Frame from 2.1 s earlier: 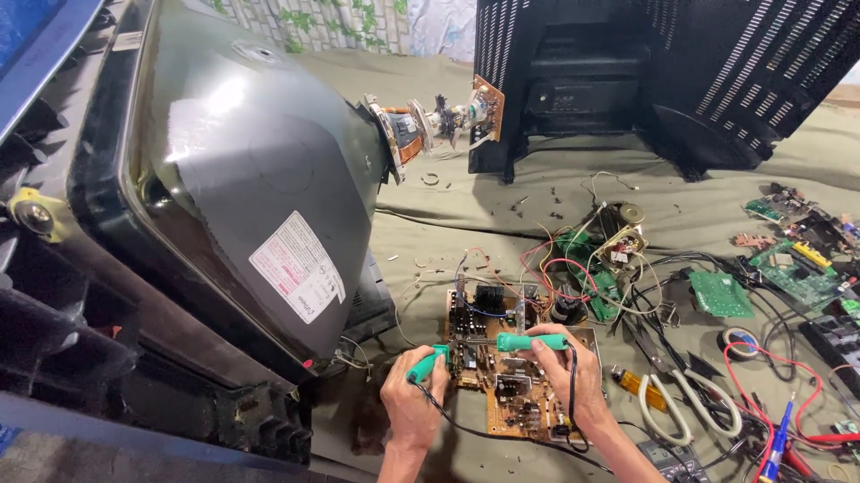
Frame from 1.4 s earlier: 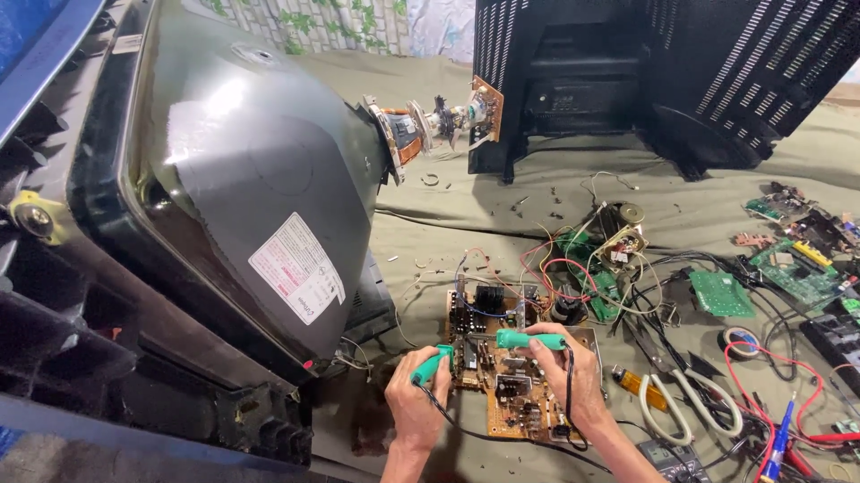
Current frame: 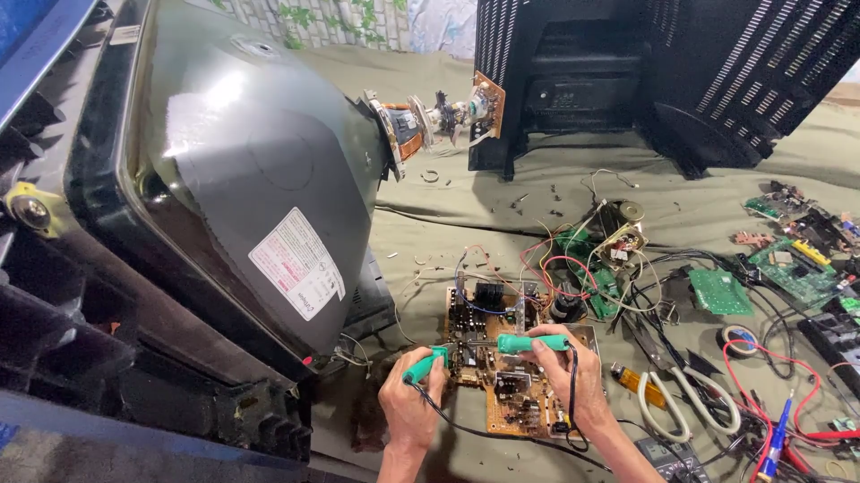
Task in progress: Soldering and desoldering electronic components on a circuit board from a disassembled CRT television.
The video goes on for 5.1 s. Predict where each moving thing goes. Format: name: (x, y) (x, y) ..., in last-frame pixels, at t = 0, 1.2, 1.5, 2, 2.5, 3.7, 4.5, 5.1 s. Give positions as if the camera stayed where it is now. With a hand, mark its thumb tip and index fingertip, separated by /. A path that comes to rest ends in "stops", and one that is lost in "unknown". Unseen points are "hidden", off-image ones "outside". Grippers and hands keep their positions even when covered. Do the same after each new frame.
green-handled soldering iron: (429, 362) (430, 369) (429, 369) (427, 371) (427, 373) (428, 373) (466, 367) (463, 363)
green-handled soldering iron: (516, 343) (515, 351) (514, 351) (515, 351) (514, 352) (523, 348) (555, 342) (545, 334)
left hand: (438, 359)/(434, 355) (439, 364)/(438, 361) (439, 363)/(437, 361) (436, 365)/(435, 367) (437, 366)/(435, 368) (438, 367)/(438, 366) (476, 368)/(473, 356) (473, 364)/(472, 354)
right hand: (534, 345)/(529, 336) (532, 352)/(526, 344) (532, 351)/(525, 343) (531, 350)/(526, 343) (531, 350)/(525, 344) (540, 353)/(534, 342) (568, 346)/(567, 335) (556, 341)/(558, 326)

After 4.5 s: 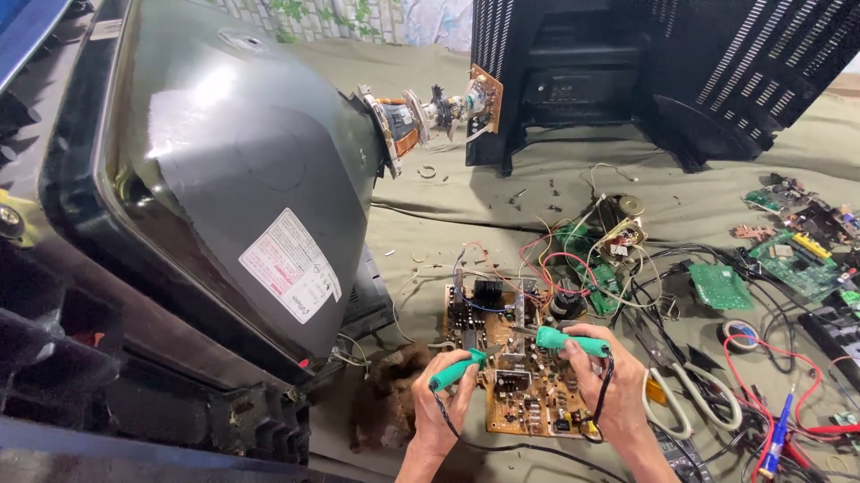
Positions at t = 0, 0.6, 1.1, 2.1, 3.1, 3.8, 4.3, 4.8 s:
green-handled soldering iron: (465, 366) (463, 362) (468, 355) (471, 341) stops
green-handled soldering iron: (555, 339) (545, 332) stops
left hand: (475, 367)/(473, 355) (472, 363)/(471, 353) (477, 358)/(472, 344) (478, 343)/(475, 330) stops
right hand: (569, 344)/(567, 333) (556, 339)/(558, 324) (548, 347)/(552, 328) (543, 349)/(547, 328) (546, 346)/(548, 325) stops

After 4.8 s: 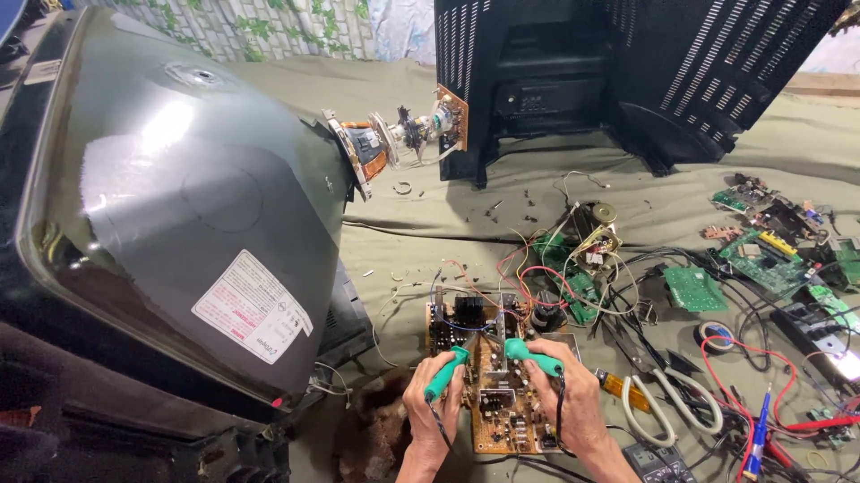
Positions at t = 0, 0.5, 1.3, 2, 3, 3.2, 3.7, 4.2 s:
green-handled soldering iron: (451, 365) (450, 366) (449, 363) (441, 367) (443, 362) (437, 366) (439, 377) (439, 390)
green-handled soldering iron: (520, 352) (516, 351) (511, 346) (515, 349) (511, 343) (520, 342) (570, 354) (544, 369)
left hand: (460, 367)/(456, 356) (457, 368)/(453, 355) (456, 365)/(452, 351) (449, 369)/(445, 357) (450, 365)/(446, 354) (446, 367)/(442, 356) (444, 377)/(444, 368) (443, 389)/(441, 383)
right hand: (528, 364)/(529, 346) (526, 366)/(526, 346) (521, 363)/(520, 343) (529, 363)/(525, 345) (525, 355)/(522, 339) (537, 352)/(532, 337) (602, 356)/(591, 351) (573, 374)/(564, 367)

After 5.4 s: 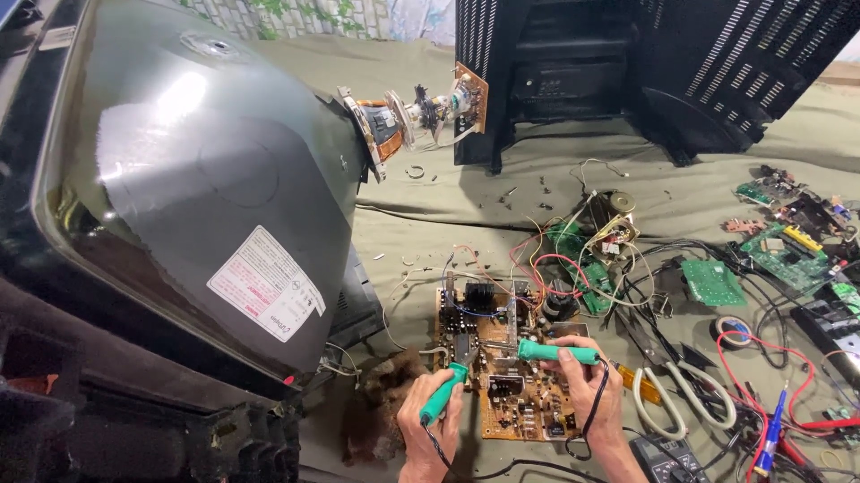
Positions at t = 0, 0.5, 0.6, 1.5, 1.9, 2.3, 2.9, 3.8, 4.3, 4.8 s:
green-handled soldering iron: (450, 382) (446, 385) (445, 384) (447, 369) (447, 369) stops
left hand: (457, 385)/(453, 374) (452, 385)/(449, 375) (450, 383)/(448, 374) (453, 369)/(451, 359) stops

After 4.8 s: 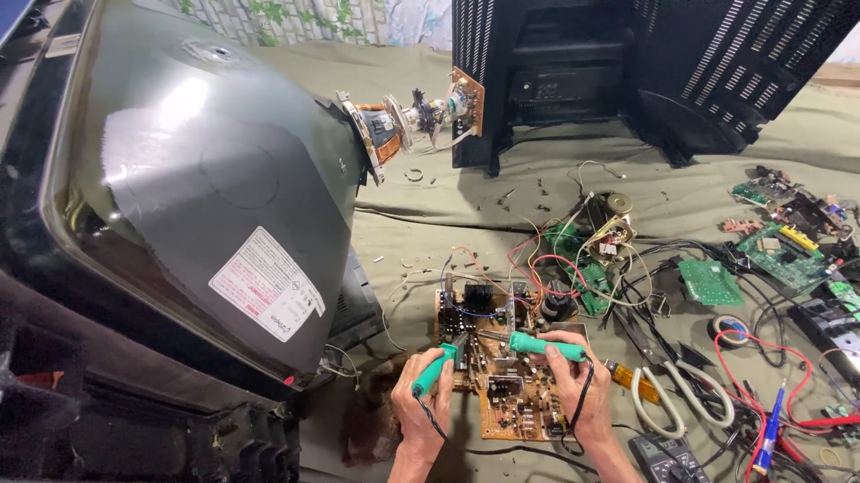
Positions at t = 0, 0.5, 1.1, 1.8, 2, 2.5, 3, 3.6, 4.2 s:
green-handled soldering iron: (441, 361) (441, 360) (453, 367) (460, 370) (462, 370) (461, 372) (461, 367) (461, 367) (457, 353)
green-handled soldering iron: (528, 343) (522, 343) (558, 354) (532, 347) (528, 348) (531, 347) (527, 319) (515, 305) (522, 338)
left hand: (448, 363)/(446, 354) (449, 361)/(445, 352) (461, 367)/(459, 357) (471, 367)/(467, 359) (471, 367)/(467, 358) (470, 369)/(467, 361) (469, 365)/(466, 356) (469, 364)/(466, 356) (464, 350)/(463, 343)
right hand: (548, 349)/(542, 339) (544, 346)/(537, 338) (575, 357)/(574, 346) (532, 347)/(540, 338) (528, 347)/(536, 338) (536, 347)/(539, 339) (530, 307)/(536, 309) (512, 285)/(530, 300) (525, 344)/(532, 332)

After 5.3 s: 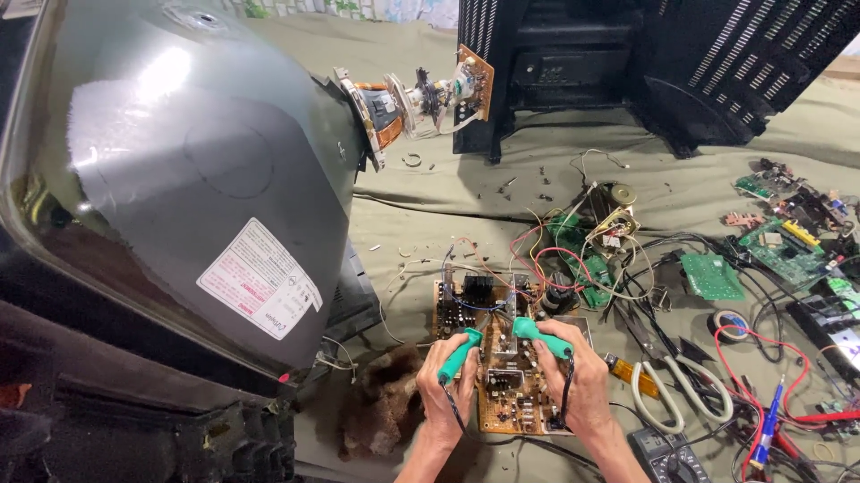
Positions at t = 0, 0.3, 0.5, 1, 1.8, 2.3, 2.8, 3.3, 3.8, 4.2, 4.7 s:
green-handled soldering iron: (465, 347) (464, 351) (466, 350) (475, 359) (525, 392) (531, 386) (533, 377) (539, 360) (539, 359) (537, 364) (539, 372)
green-handled soldering iron: (529, 331) (532, 332) (533, 332) (569, 346) (610, 382) (603, 380) (602, 379) (606, 380) (606, 379) (603, 378) (619, 379)
left hand: (473, 350)/(468, 336) (475, 351)/(470, 338) (474, 350)/(471, 337) (484, 362)/(481, 350) (537, 400)/(528, 382) (544, 393)/(535, 376) (548, 379)/(535, 364) (556, 361)/(542, 355) (555, 358)/(540, 351) (554, 364)/(540, 356) (555, 374)/(543, 366)
right hand: (538, 345)/(543, 326) (541, 346)/(545, 327) (541, 344)/(546, 327) (583, 359)/(582, 341) (637, 393)/(627, 381) (624, 393)/(617, 379) (621, 394)/(616, 379) (628, 396)/(622, 381) (628, 396)/(621, 379) (622, 394)/(619, 377) (640, 389)/(634, 376)

